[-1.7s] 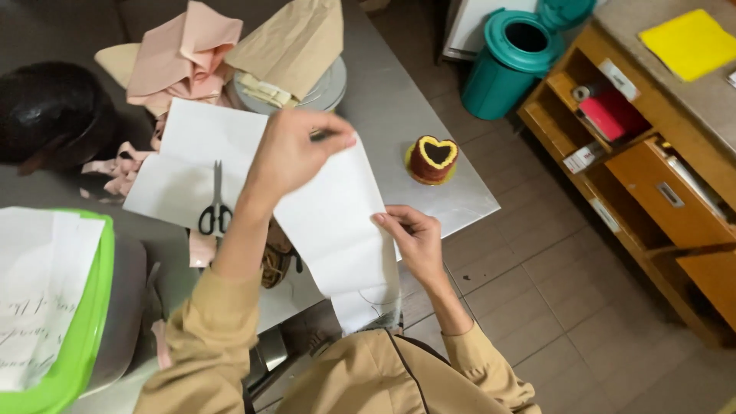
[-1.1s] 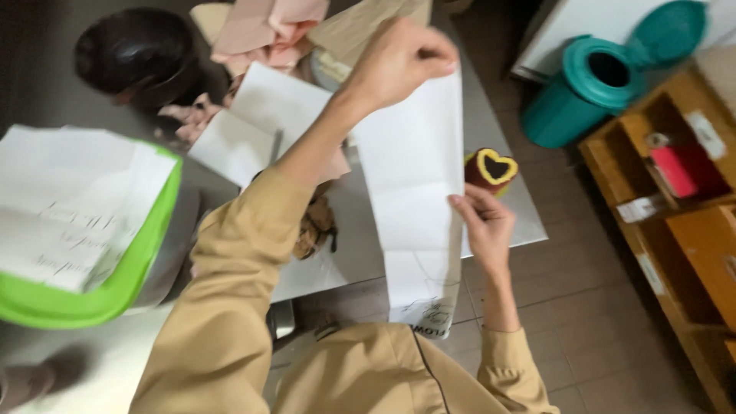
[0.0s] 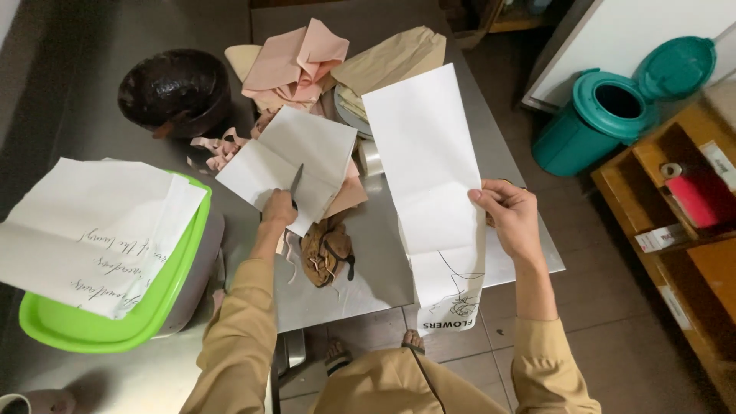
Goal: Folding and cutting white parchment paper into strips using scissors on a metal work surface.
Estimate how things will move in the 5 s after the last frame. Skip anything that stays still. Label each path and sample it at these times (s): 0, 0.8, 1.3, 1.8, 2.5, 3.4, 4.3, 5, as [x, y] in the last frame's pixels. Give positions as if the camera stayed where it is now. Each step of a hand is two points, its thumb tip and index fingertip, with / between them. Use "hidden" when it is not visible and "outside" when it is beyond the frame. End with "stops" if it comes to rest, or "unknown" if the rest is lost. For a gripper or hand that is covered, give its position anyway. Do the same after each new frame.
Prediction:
long white paper sheet, cut to a strip: [435, 195] [419, 244] [415, 234] [421, 222] [421, 213] [429, 213] [454, 192] [460, 180]
black-handled scissors: [293, 192] [366, 263] [364, 254] [349, 233] [360, 230] [367, 177] [356, 198] [345, 220]
left hand: [290, 208]/[288, 203] [372, 266]/[370, 252] [372, 253]/[372, 236] [353, 239]/[346, 227] [368, 227]/[368, 216] [391, 191]/[373, 166] [369, 218]/[357, 192] [363, 235]/[359, 199]
right hand: [472, 193]/[473, 187] [437, 221]/[435, 217] [443, 227]/[437, 197] [453, 217]/[449, 196] [457, 213]/[451, 188] [458, 217]/[453, 193] [478, 187]/[485, 163] [490, 184]/[498, 153]

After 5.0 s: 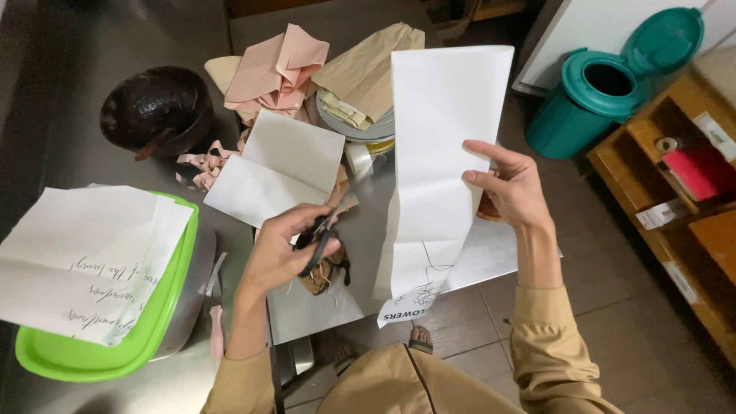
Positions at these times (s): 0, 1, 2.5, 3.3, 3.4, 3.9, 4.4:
long white paper sheet, cut to a strip: [439, 178] [368, 175] [328, 207] [329, 218] [329, 218] [329, 223] [331, 232]
black-handled scissors: [323, 230] [346, 131] [329, 358] [353, 324] [353, 323] [356, 323] [351, 312]
left hand: [342, 245]/[334, 208] [348, 135]/[339, 114] [339, 365]/[331, 353] [366, 333]/[358, 323] [366, 332]/[358, 321] [366, 333]/[357, 322] [361, 320]/[356, 310]
right hand: [469, 180]/[475, 147] [370, 218]/[386, 200] [362, 297]/[364, 286] [350, 297]/[359, 281] [349, 298]/[359, 281] [351, 301]/[360, 283] [356, 309]/[364, 292]

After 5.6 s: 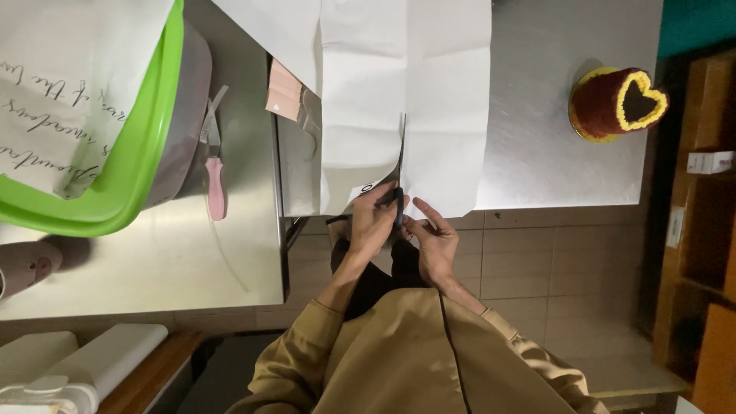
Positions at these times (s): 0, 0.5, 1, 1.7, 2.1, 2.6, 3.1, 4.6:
long white paper sheet, cut to a strip: [406, 101] [414, 96] [428, 96] [434, 85] [441, 99] [445, 105] [451, 102] [468, 98]
black-handled scissors: [399, 178] [408, 159] [417, 149] [421, 155] [420, 174] [420, 179] [422, 169] [418, 192]
left hand: [419, 197]/[406, 182] [421, 175]/[412, 164] [430, 160]/[422, 148] [430, 170]/[421, 153] [424, 190]/[418, 173] [417, 197]/[416, 184] [426, 188]/[421, 191] [428, 189]/[418, 188]
right hand: [401, 219]/[416, 200] [409, 220]/[424, 202] [410, 224]/[428, 208] [477, 114]/[483, 69] [479, 142]/[499, 83] [478, 158]/[506, 100] [477, 161]/[503, 109] [497, 143]/[515, 102]

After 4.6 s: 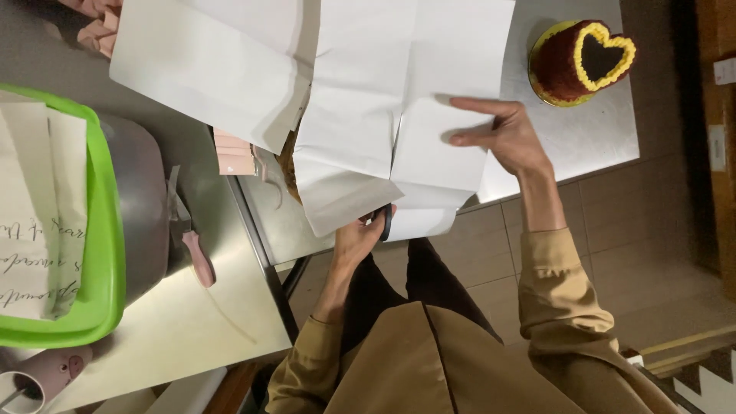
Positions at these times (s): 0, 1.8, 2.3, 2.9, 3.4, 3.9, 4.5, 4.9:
long white paper sheet, cut to a strip: [405, 113] [413, 118] [401, 151] [418, 124] [429, 116] [450, 117] [428, 139] [438, 133]
black-handled scissors: [388, 213] [387, 180] [382, 191] [368, 215] [376, 207] [379, 198] [384, 182] [391, 167]
left hand: [396, 209]/[388, 208] [386, 205]/[384, 182] [383, 219]/[381, 187] [364, 248]/[363, 213] [374, 245]/[374, 205] [364, 234]/[370, 204] [378, 226]/[377, 192] [389, 214]/[388, 184]
right hand: [448, 149]/[454, 103] [481, 66]/[461, 42] [452, 103]/[443, 101] [457, 99]/outside [500, 121]/[441, 65] [512, 121]/[440, 46] [492, 151]/[407, 78] [485, 155]/[402, 82]

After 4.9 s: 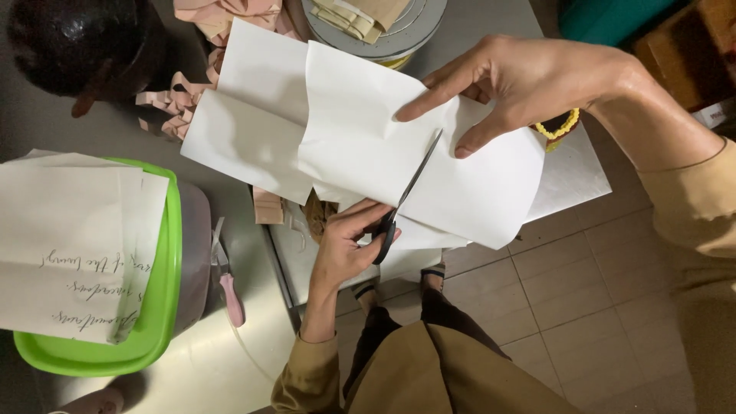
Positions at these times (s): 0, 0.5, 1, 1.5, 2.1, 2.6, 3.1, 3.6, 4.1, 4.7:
long white paper sheet, cut to a strip: [423, 149] [427, 159] [428, 169] [415, 152] [328, 135] [495, 168] [538, 162] [553, 165] [484, 153] [555, 67]
black-handled scissors: [399, 205] [407, 190] [406, 188] [339, 173] [305, 177] [284, 179] stops
white paper strip offcut: hidden hidden hidden [318, 74] [258, 113] [247, 105] stops
left hand: [399, 232]/[396, 206] [408, 220]/[408, 204] [406, 217]/[404, 213] [336, 198]/[334, 168] [295, 168]/[285, 159] [404, 149]/[430, 153] [484, 147]/[517, 135] [494, 138]/[502, 139] [454, 141]/[457, 138] [496, 47]/[497, 50]
right hand: [456, 161]/[397, 120] [453, 163]/[393, 126] [441, 148]/[391, 113] [396, 70]/[345, 27] [341, 11]/outside [593, 205]/[604, 160] [605, 216]/[606, 217] [628, 189]/[629, 191] [582, 183]/[585, 184] [676, 87]/[678, 87]

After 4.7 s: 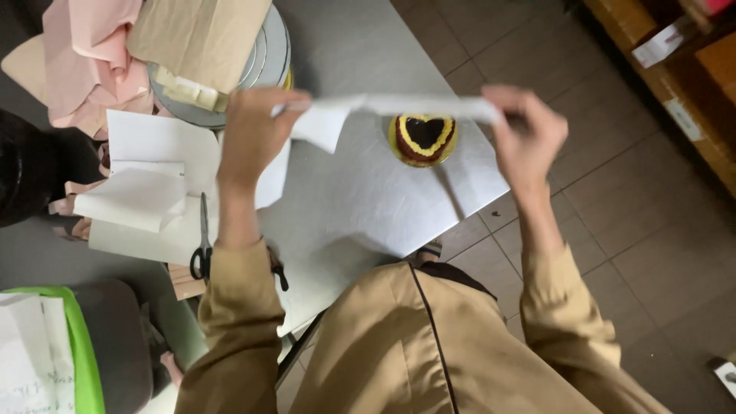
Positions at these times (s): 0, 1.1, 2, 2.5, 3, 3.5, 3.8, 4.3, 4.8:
long white paper sheet, cut to a strip: [362, 109] [407, 75] [410, 79] [418, 44] [276, 183] [290, 210] [315, 212] [338, 212] [280, 219]
left hand: [304, 102]/[310, 102] [366, 71]/[374, 65] [360, 60]/[374, 56] [353, 27]/[360, 23] [194, 157]/[186, 157] [325, 233]/[315, 208] [361, 238]/[364, 228] [322, 217]/[317, 209] [215, 233]/[229, 223]
right hand: [482, 102]/[484, 101] [474, 136]/[474, 131] [475, 137]/[475, 135] [513, 77]/[520, 67] [408, 171]/[418, 174] [374, 213]/[381, 207] [391, 211]/[398, 202] [411, 229]/[404, 226] [427, 241]/[421, 235]

